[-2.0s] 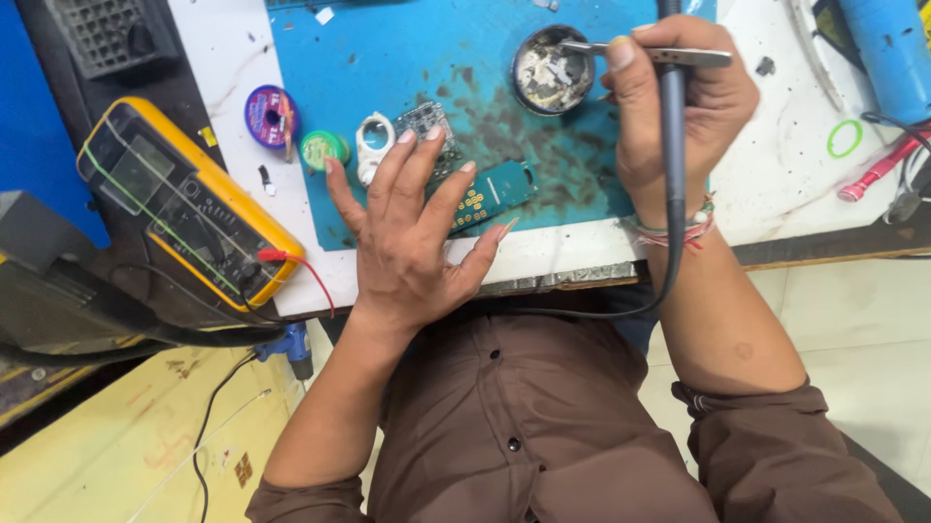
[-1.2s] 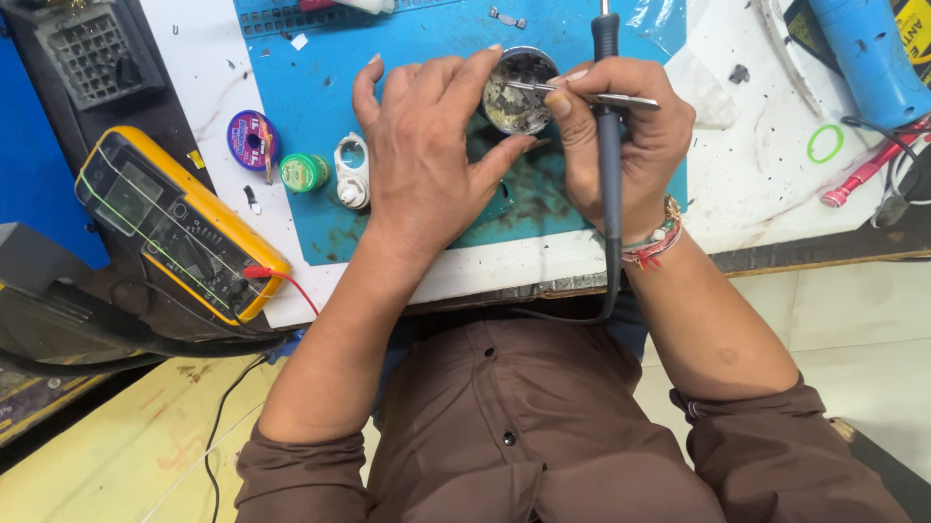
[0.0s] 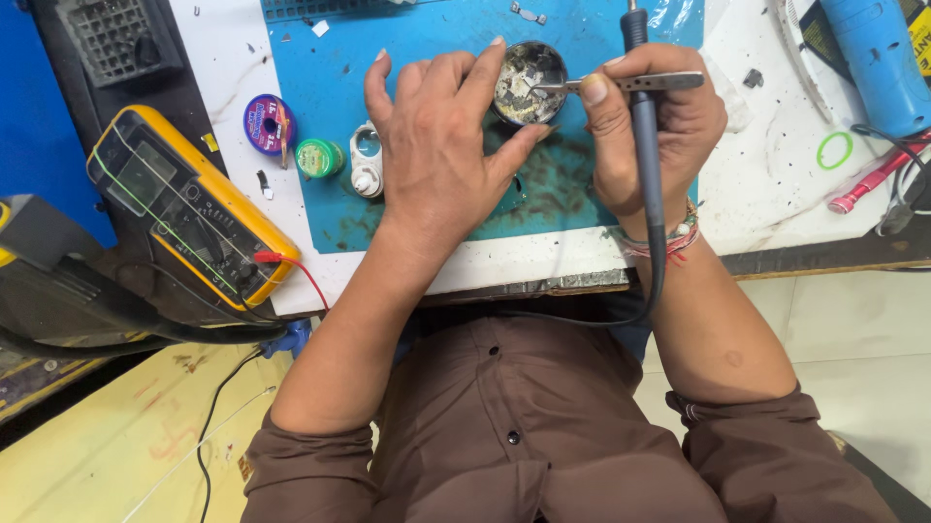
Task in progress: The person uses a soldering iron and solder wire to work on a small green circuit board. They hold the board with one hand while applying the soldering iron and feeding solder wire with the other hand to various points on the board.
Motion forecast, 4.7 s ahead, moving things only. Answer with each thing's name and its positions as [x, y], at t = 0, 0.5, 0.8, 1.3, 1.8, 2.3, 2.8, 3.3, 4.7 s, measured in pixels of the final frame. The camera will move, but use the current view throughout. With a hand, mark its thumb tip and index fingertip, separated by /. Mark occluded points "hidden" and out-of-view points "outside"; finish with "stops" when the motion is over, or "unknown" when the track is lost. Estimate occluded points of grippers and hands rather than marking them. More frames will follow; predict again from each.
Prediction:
soldering iron: [644, 123] [587, 165] [649, 219] [578, 319] [564, 316] [568, 318] stops
metal tweezers: [623, 84] [571, 171] [449, 186] [446, 227] [448, 228] [455, 225] [441, 226] [466, 217] [436, 224]
left hand: [542, 137]/[496, 42] [522, 158]/[541, 116] [480, 190]/[471, 174] [477, 228]/[464, 221] [481, 226]/[465, 220] [487, 228]/[467, 220] [481, 225]/[465, 217] [498, 218]/[480, 212] [471, 224]/[455, 219]
right hand: [595, 80]/[614, 71] [524, 155]/[560, 141] [645, 246]/[647, 150] [551, 275]/[566, 274] [535, 276]/[545, 274] [539, 277]/[549, 277] [552, 275]/[565, 276] [551, 269]/[562, 271] [548, 268]/[558, 270]

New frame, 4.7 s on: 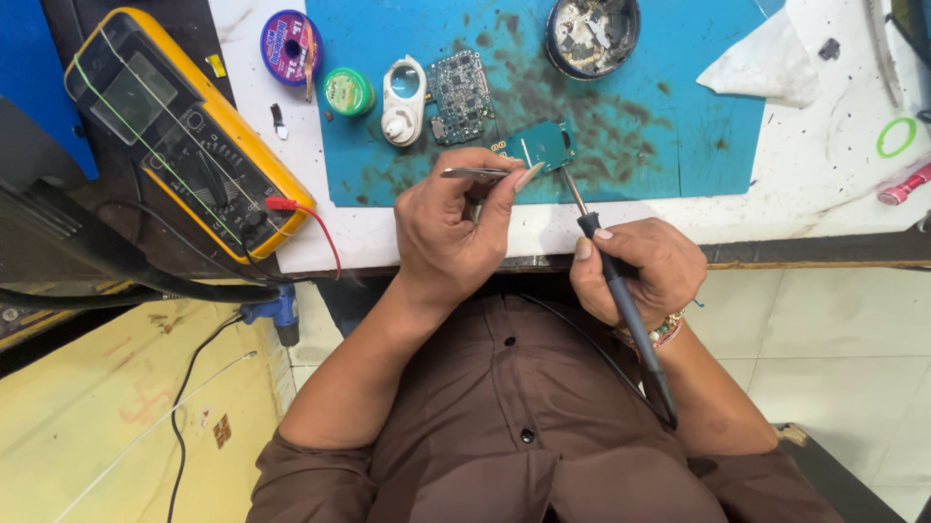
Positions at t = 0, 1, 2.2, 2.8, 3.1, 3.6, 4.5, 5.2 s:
right hand: [591, 232]/[605, 234] [586, 235]/[599, 239] [587, 234]/[601, 236] [590, 228]/[603, 222] [590, 233]/[605, 233] [571, 236]/[588, 234] [578, 232]/[593, 224] [569, 233]/[588, 231]

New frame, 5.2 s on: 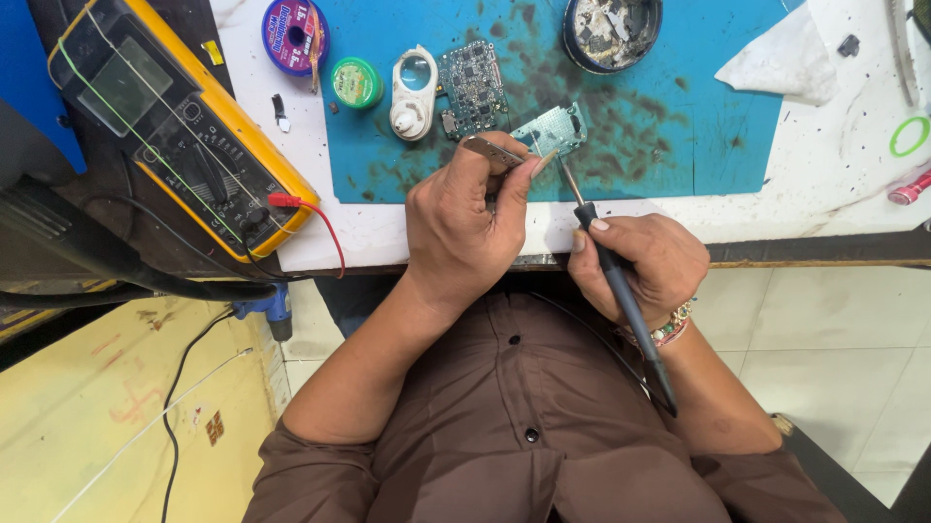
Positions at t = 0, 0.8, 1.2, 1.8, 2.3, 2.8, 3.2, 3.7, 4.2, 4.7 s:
soldering iron: [614, 276] [630, 285] [624, 282] [611, 279] [608, 278] [613, 280] [621, 287] [620, 285] [630, 288] [626, 281]
metal tweezers: [496, 151] outside outside stops
long green circuit board: [544, 135] [531, 151] [541, 139] [540, 143] [540, 144] [544, 144] stops
left hand: [534, 161]/[517, 150] [519, 38]/outside [533, 169]/[526, 113] [526, 174]/[540, 142] [527, 173]/[540, 144] [528, 176]/[541, 144] [525, 175]/[542, 144] stops
right hand: [579, 229]/[600, 227] [599, 234]/[625, 231] [594, 233]/[618, 229] [579, 234]/[596, 232] [577, 234]/[595, 231] [581, 233]/[599, 229] [589, 236]/[607, 235] [582, 234]/[602, 233] [594, 233]/[615, 234] [594, 227]/[612, 227]

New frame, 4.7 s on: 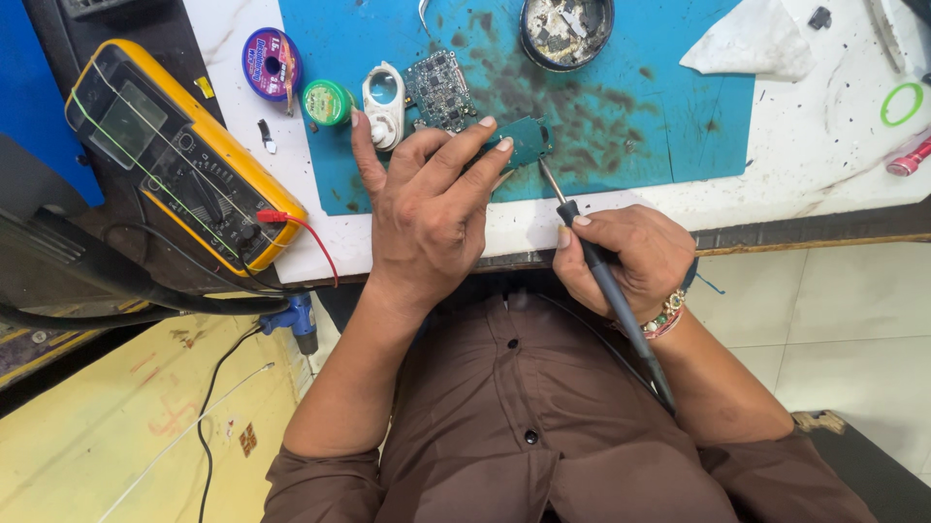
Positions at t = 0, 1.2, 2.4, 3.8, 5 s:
soldering iron: [602, 275] [602, 273] [620, 274] [592, 238] [626, 250]
long green circuit board: [514, 145] [513, 146] [512, 173] [521, 173] [527, 136]
left hand: [492, 175]/[508, 146] [484, 175]/[507, 148] [518, 221]/[497, 167] [496, 218]/[498, 197] [517, 201]/[500, 127]
right hand: [568, 224]/[583, 222] [565, 221]/[587, 222] [589, 229]/[612, 222] [567, 206]/[576, 173] [601, 227]/[624, 198]

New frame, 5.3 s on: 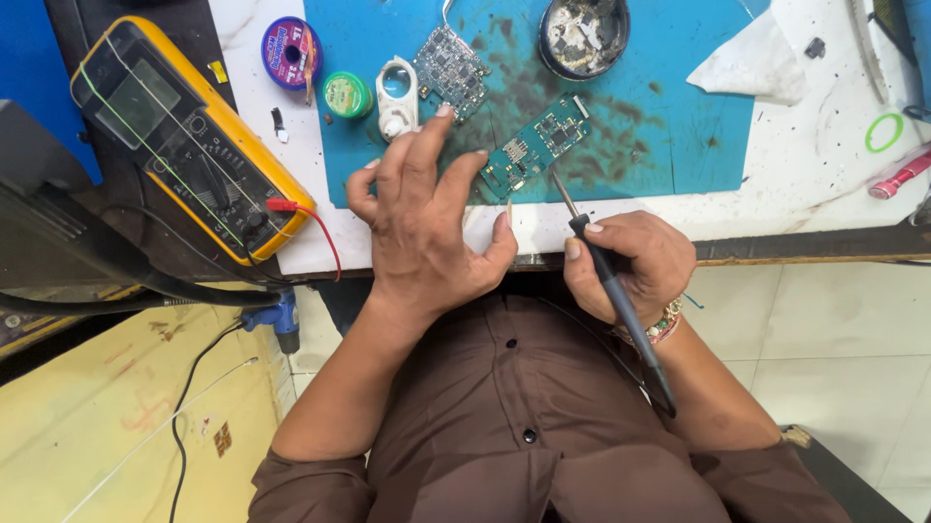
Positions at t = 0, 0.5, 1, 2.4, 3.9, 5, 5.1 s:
soldering iron: [610, 283] [594, 278] [590, 276] [589, 278] [590, 281] stops
right hand: [577, 233]/[598, 227] [558, 238]/[573, 232] [552, 237]/[567, 231] [550, 238]/[564, 231] [551, 239]/[560, 231] [558, 231]/[574, 227] [557, 231]/[573, 228]

